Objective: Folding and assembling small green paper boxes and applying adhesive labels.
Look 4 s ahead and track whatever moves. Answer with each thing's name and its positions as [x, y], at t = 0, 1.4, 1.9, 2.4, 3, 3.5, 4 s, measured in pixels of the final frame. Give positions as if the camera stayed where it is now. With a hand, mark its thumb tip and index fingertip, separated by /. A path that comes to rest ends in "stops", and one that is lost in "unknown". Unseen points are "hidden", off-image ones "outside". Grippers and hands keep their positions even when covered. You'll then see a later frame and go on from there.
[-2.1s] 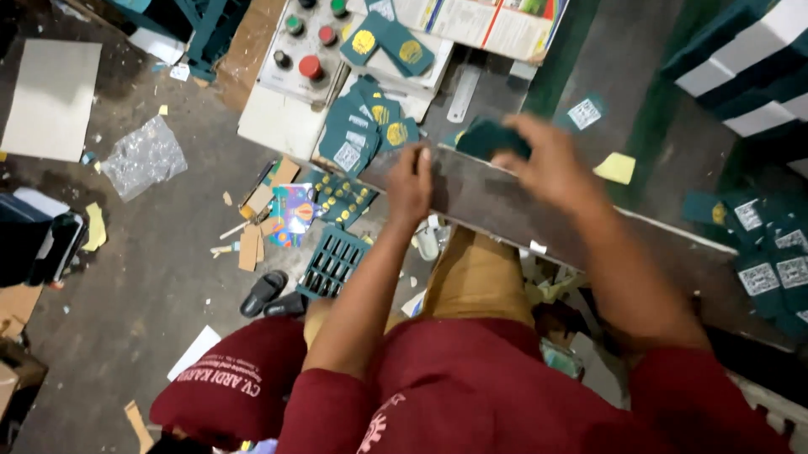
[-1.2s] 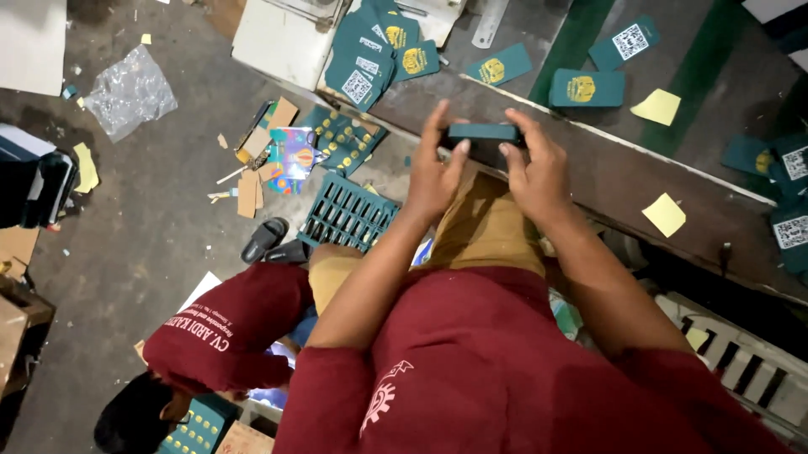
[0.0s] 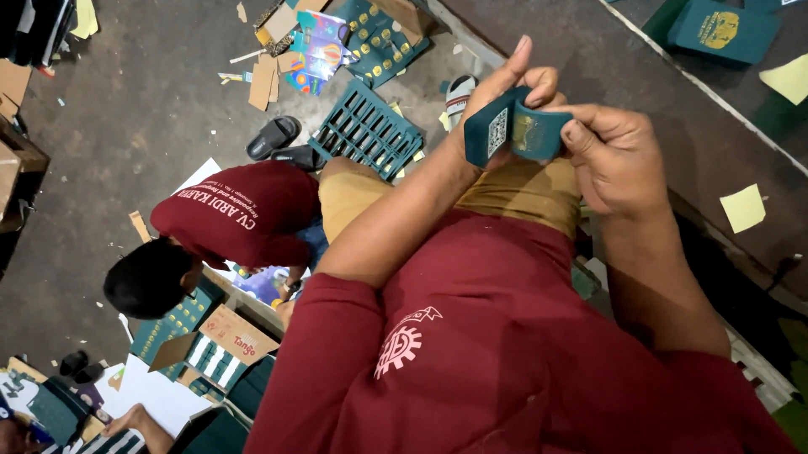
stack of green cards: [515, 129] [504, 35] [505, 34] [516, 22] outside stops
stack of green cards: hidden hidden hidden hidden [594, 83] [596, 126] [497, 120]
left hand: [522, 36]/[527, 100] outside outside outside outside [589, 106]/[581, 61] [475, 79]/[483, 62]

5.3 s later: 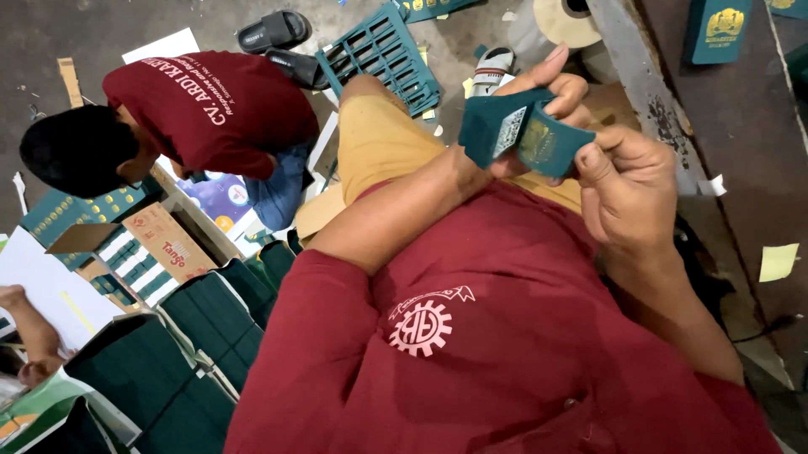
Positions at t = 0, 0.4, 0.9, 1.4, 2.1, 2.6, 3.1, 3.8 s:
stack of green cards: [720, 32] [720, 32] [720, 32] [720, 32] [720, 32] [720, 32] [720, 32] [709, 50]
stack of green cards: [524, 131] [524, 102] [532, 93] [524, 101] [668, 125] [738, 136] [745, 132] [759, 133]
left hand: [557, 44]/[546, 115] [541, 46]/[555, 99] [533, 51]/[561, 92] [544, 45]/[569, 101] [657, 62]/[636, 64] [721, 52]/[737, 5] [697, 42]/outside [687, 53]/outside
right hand: [586, 150]/[574, 153] [570, 127]/[577, 89] [563, 98]/[572, 61] [583, 101]/[574, 78] [665, 154]/[688, 135] [729, 159]/[768, 146] [733, 154]/[772, 143] [750, 155]/[776, 147]

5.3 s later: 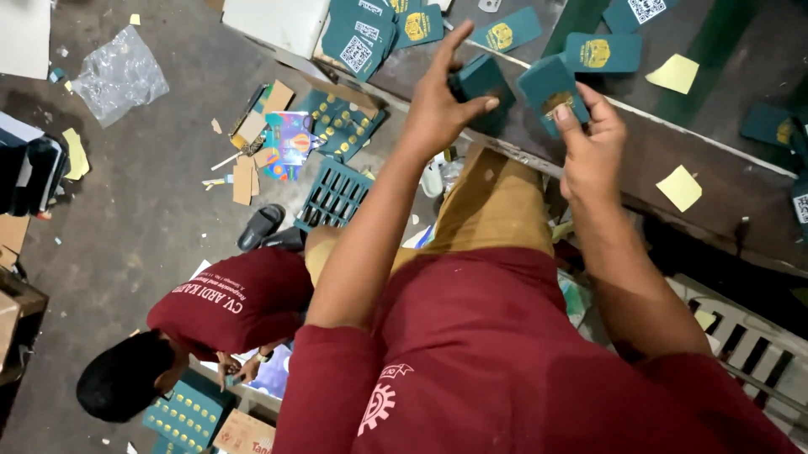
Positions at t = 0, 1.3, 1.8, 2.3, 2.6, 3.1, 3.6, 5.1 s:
stack of green cards: [482, 86] [480, 109] [485, 101] [479, 100] [480, 98] [515, 105] [627, 71] hidden
stack of green cards: [552, 91] [488, 93] [489, 86] [482, 91] [482, 90] [512, 97] [616, 65] hidden
left hand: [492, 107]/[469, 27] [475, 119]/[474, 73] [479, 116]/[469, 68] [472, 120]/[458, 73] [465, 121]/[455, 73] [478, 125]/[466, 62] [584, 82]/outside [453, 98]/[430, 71]
right hand: [558, 109]/[570, 85] [490, 123]/[489, 73] [497, 115]/[517, 56] [497, 118]/[505, 70] [506, 117]/[508, 72] [532, 128]/[549, 73] [641, 98]/[646, 66] unknown

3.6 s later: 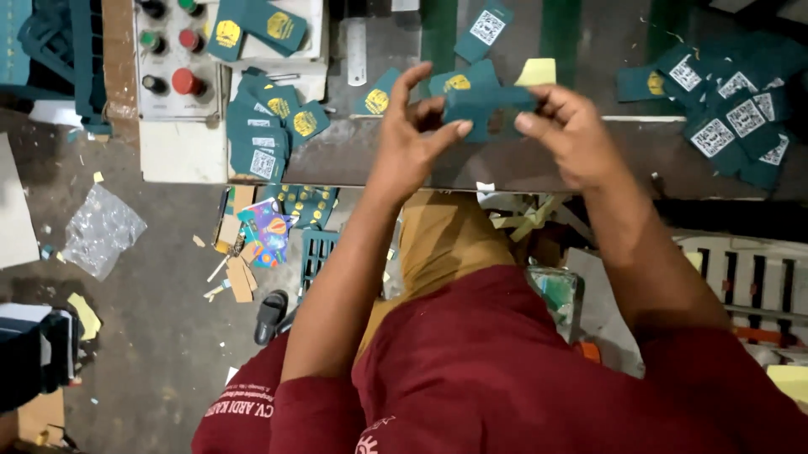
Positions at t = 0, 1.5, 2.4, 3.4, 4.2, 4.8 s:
stack of green cards: [462, 79] [462, 79] [463, 79] [465, 124] [465, 130] outside
left hand: [464, 129]/[425, 67] [375, 171]/[353, 155] [430, 160]/[412, 135] [458, 146]/[438, 104] [441, 142]/[407, 84] [436, 129]/[414, 87]

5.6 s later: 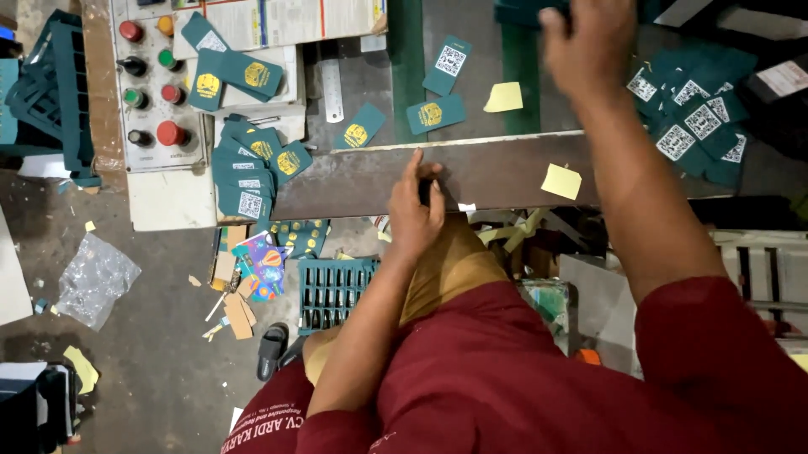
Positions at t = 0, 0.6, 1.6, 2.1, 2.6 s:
stack of green cards: [520, 10] [512, 3] outside outside outside
left hand: [432, 186]/[416, 151] [435, 187]/[420, 153] [437, 188]/[423, 156] [441, 188]/[428, 156] [388, 284]/[384, 273]
right hand: [557, 25]/[572, 8] [532, 27]/outside [528, 12]/outside [527, 16]/outside [530, 23]/outside

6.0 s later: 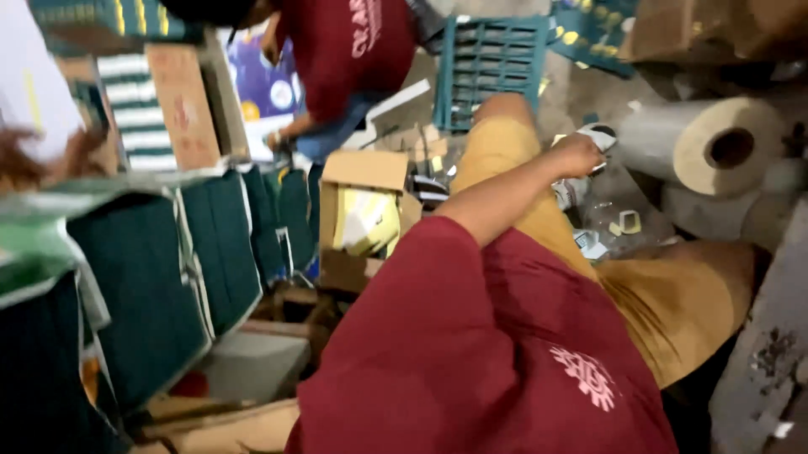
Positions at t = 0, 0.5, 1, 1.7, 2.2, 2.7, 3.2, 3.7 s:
white adhesive strip with yellow backing: hidden hidden [797, 299] outside outside outside outside outside
left hand: [595, 161]/[591, 160] [631, 163]/[620, 162] [765, 311]/[739, 305] [705, 299]/[697, 285] [703, 276]/[700, 275] [776, 307]/[779, 298] [775, 304]/[781, 297] [778, 306]/[788, 302]

